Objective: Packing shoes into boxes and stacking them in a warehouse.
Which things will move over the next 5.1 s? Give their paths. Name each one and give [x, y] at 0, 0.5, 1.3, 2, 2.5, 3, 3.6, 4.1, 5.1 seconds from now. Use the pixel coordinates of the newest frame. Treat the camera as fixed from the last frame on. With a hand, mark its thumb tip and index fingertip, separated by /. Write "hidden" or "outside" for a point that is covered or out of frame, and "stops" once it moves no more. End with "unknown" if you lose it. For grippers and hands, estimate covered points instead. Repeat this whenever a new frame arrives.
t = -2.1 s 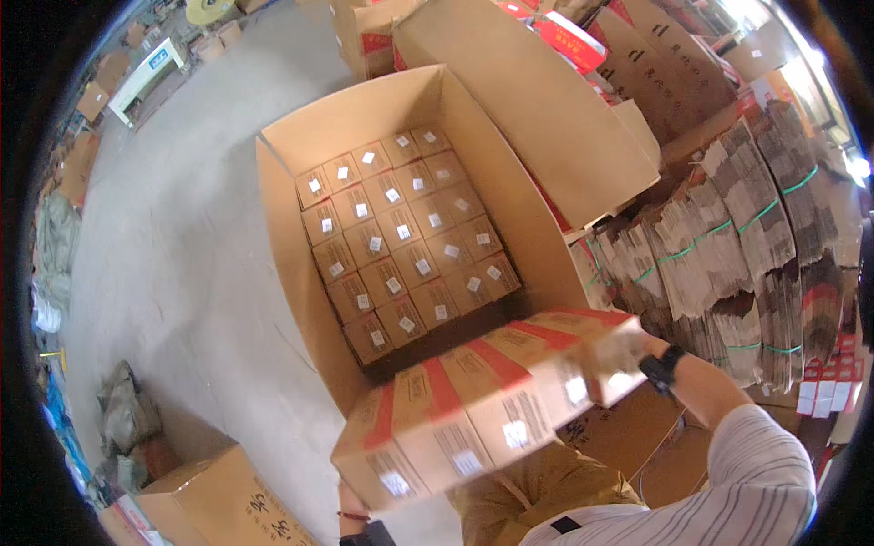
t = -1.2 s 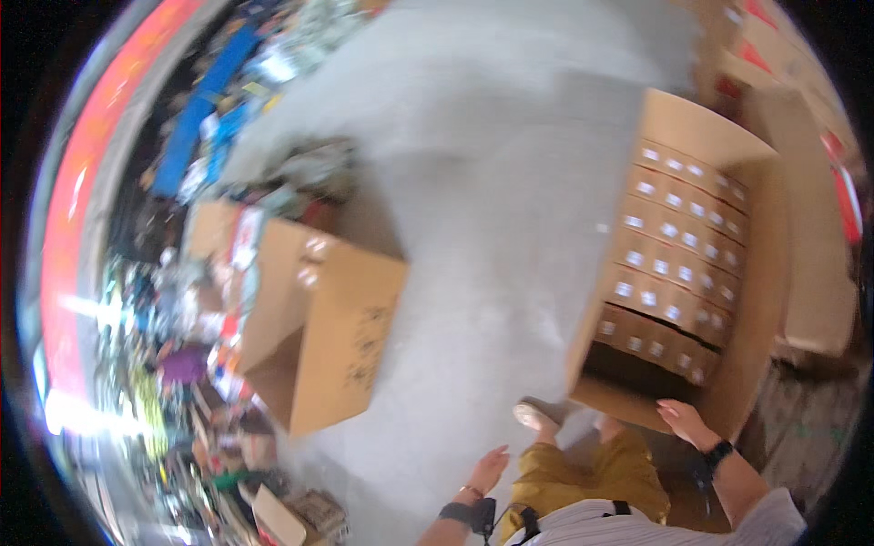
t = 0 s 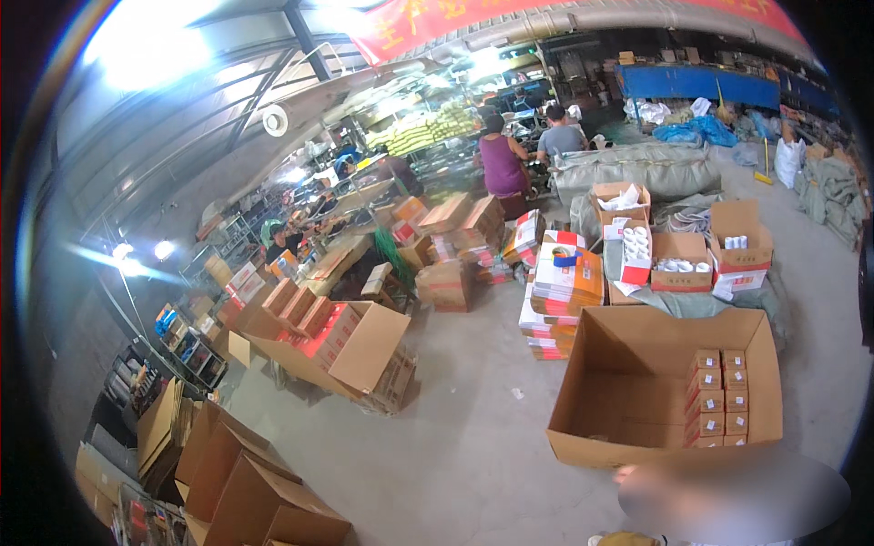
left hand: outside [399, 515]/[393, 515] [311, 204]/[326, 205] [385, 271]/[383, 274] [404, 301]/[405, 311] [385, 297]/[387, 301] [377, 298]/[382, 301] [366, 298]/[369, 301] [356, 289]/[359, 288]
right hand: [614, 479]/[616, 479] [567, 443]/[576, 449] [465, 295]/[470, 298] [500, 279]/[503, 283] [402, 246]/[403, 248] [387, 263]/[390, 266] [356, 272]/[356, 274] [356, 273]/[359, 273] [336, 269]/[336, 268]

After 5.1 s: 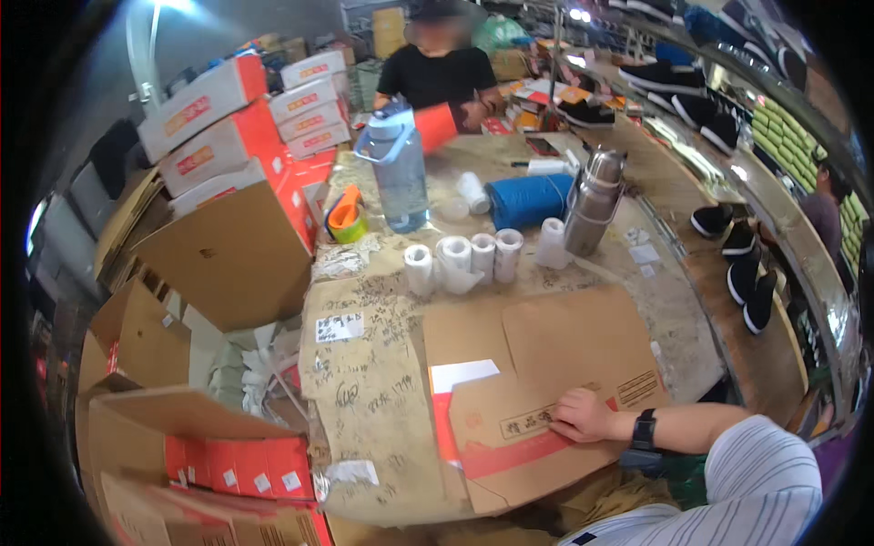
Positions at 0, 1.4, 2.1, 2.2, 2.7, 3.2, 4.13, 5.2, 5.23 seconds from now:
white label roll: [419, 270] [409, 286] outside outside outside outside outside hidden hidden
left hand: outside outside/[483, 545] outside/[438, 528] outside/[434, 525] [472, 538]/[460, 537] outside outside outside outside
right hand: [555, 426]/[561, 419] [418, 305]/[415, 292] [501, 526]/[485, 514] [503, 534]/[488, 519] [510, 523]/[502, 511] [502, 536]/[493, 526] outside outside outside

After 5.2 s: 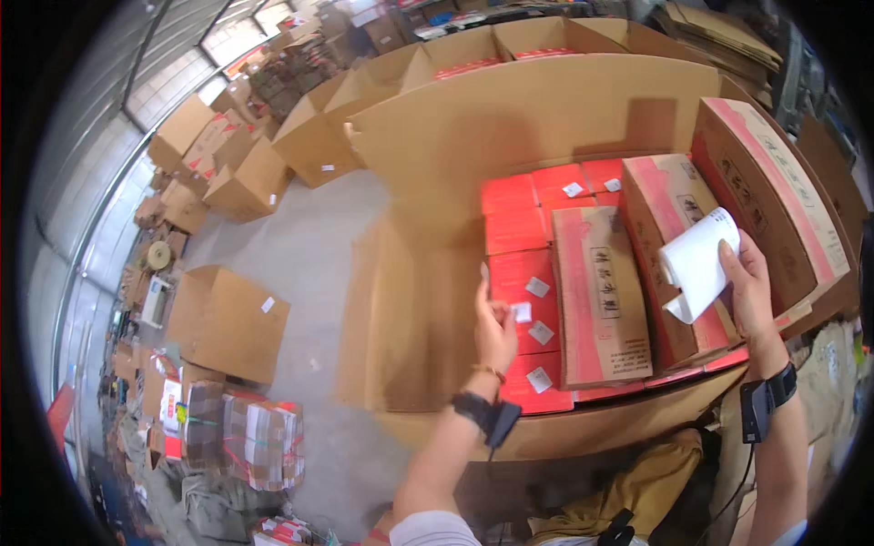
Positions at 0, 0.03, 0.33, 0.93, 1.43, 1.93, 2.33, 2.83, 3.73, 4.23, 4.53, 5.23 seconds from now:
white label roll: [699, 253] [700, 253] [693, 259] [695, 260] [692, 262] [699, 265] [785, 425] [788, 500] [842, 417] hidden hidden hidden
small white label sticker: [520, 313] [523, 301] [511, 246] [523, 205] [523, 203] [523, 203] hidden hidden hidden hidden hidden hidden
scrap of white label backing paper: hidden hidden hidden hidden hidden hidden hidden [773, 517] outside [811, 448] hidden hidden
left hand: [514, 316]/[483, 285] [512, 302]/[482, 272] [498, 248]/[471, 218] [514, 218]/[500, 204] [521, 231]/[490, 211] [555, 239]/[530, 196] [781, 437]/[799, 412] [790, 497]/[793, 493] [841, 417]/[847, 409] [808, 444]/[804, 444] [797, 293]/[793, 296] [743, 497]/[767, 475]
right hand: [725, 242]/[713, 236] [724, 243]/[713, 237] [715, 252]/[708, 248] [709, 253]/[700, 256] [705, 253]/[694, 253] [708, 259]/[701, 248] [769, 446]/[781, 429] [784, 510]/[786, 513] unknown

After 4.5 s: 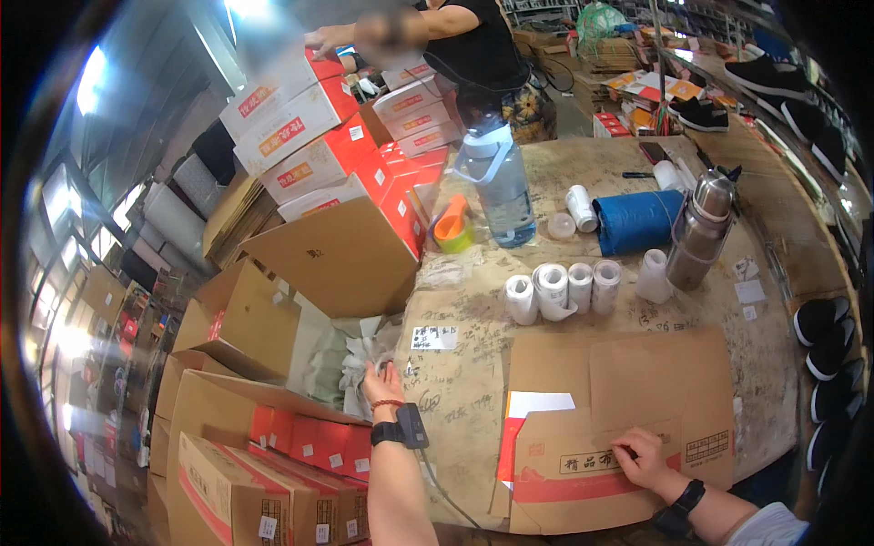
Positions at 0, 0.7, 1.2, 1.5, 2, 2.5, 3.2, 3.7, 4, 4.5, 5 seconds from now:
brown shoebox with red stripe: [621, 434] [624, 435] [638, 445] [633, 452] [641, 407] [638, 398] [648, 399] [640, 400] [635, 405] [621, 410] [603, 424]
pair of black cloth shoes: [825, 334] [825, 334] [825, 334] [825, 334] [825, 334] [825, 334] [825, 334] [820, 333] [829, 366] [815, 437] [797, 436]
left hand: [367, 363]/[375, 362] [528, 512]/[511, 484] [512, 521]/[478, 487] [540, 503]/[501, 461] [560, 436]/[517, 387] [548, 410]/[513, 365] [603, 442]/[600, 407] [615, 442]/[603, 406] [605, 447]/[605, 400] [645, 469]/[649, 449] [608, 476]/[620, 459]
right hand: [618, 447]/[617, 444] [698, 473]/[717, 440] [689, 496]/[715, 438] [698, 506]/[728, 440] [679, 437]/[675, 415] [738, 343]/[740, 329] [734, 363]/[730, 350] [813, 311]/[817, 313] [838, 348]/[831, 336] [808, 405]/[798, 394] [732, 450]/[747, 429]

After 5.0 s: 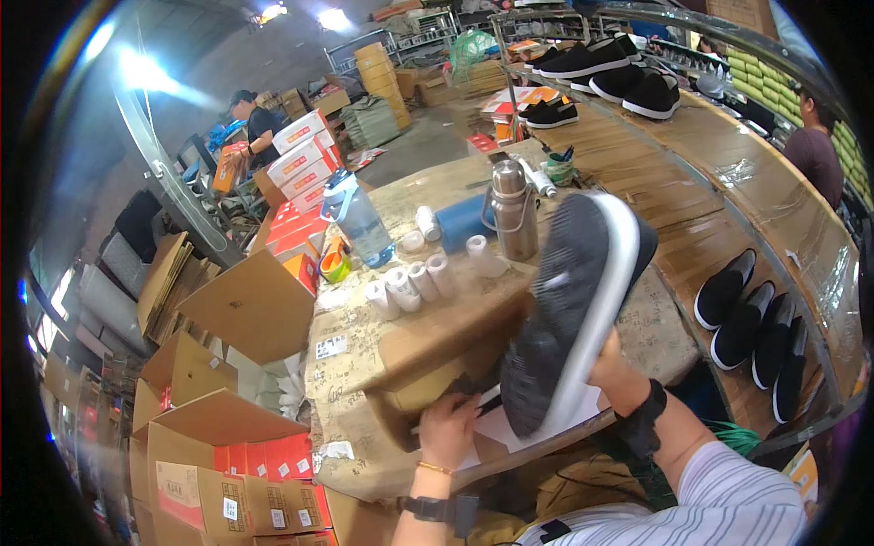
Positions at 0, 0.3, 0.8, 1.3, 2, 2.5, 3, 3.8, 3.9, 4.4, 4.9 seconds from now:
brown shoebox with red stripe: [457, 371] [458, 356] [471, 371] [478, 368] [458, 406] [135, 491] [183, 497] stops
pair of black cloth shoes: [574, 311] [464, 382] [464, 382] hidden hidden hidden hidden hidden hidden hidden hidden
flat white and red shoebox: [526, 426] [526, 426] [526, 426] [526, 426] [526, 426] [526, 426] [526, 426] [502, 397] [497, 396] [551, 396] [551, 396]
left hand: [476, 412]/[478, 395] [427, 408]/[423, 395] [404, 404]/[384, 386] [462, 424]/[441, 363] [453, 474]/[420, 459] [149, 527]/[150, 501] [186, 535]/[180, 515] [434, 472]/[404, 446] [434, 470]/[404, 445] [523, 489]/[522, 469] [489, 440]/[497, 431]
right hand: [552, 354]/[546, 329] [531, 324]/[532, 321] [539, 313]/[540, 296] [541, 371]/[493, 333] [550, 382]/[519, 373] [444, 524]/[417, 499] [513, 461]/[498, 447] [580, 425]/[584, 367] [573, 425]/[574, 370] [631, 500]/[632, 501] outside

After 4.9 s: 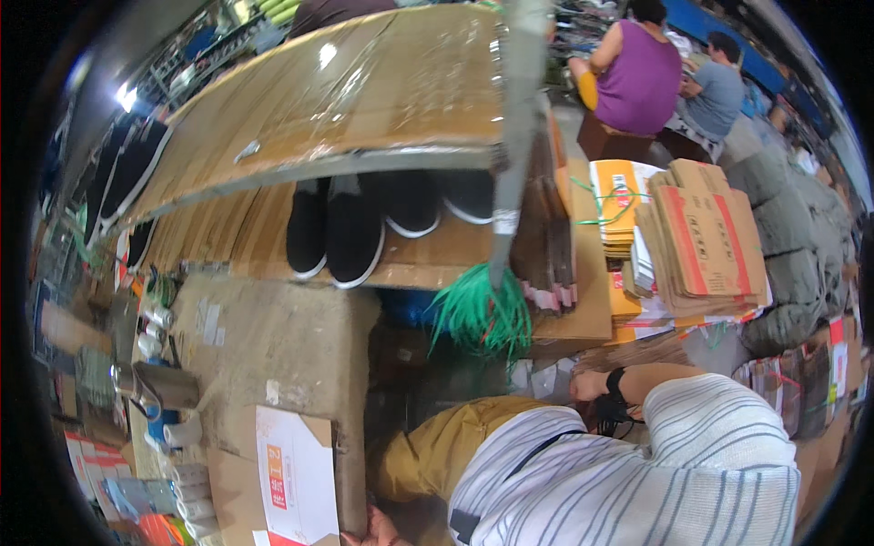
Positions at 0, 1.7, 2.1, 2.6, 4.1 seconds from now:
stack of flat brown shoeboxes: hidden [747, 133] [445, 379] [277, 507] outside
left hand: [340, 526]/[339, 511] [337, 505]/[334, 488] [383, 464]/[332, 463] outside outside
right hand: [575, 400]/[576, 396] [766, 110]/[773, 106] [769, 88]/[696, 33] [261, 367]/[248, 343] [233, 473]/[215, 458]

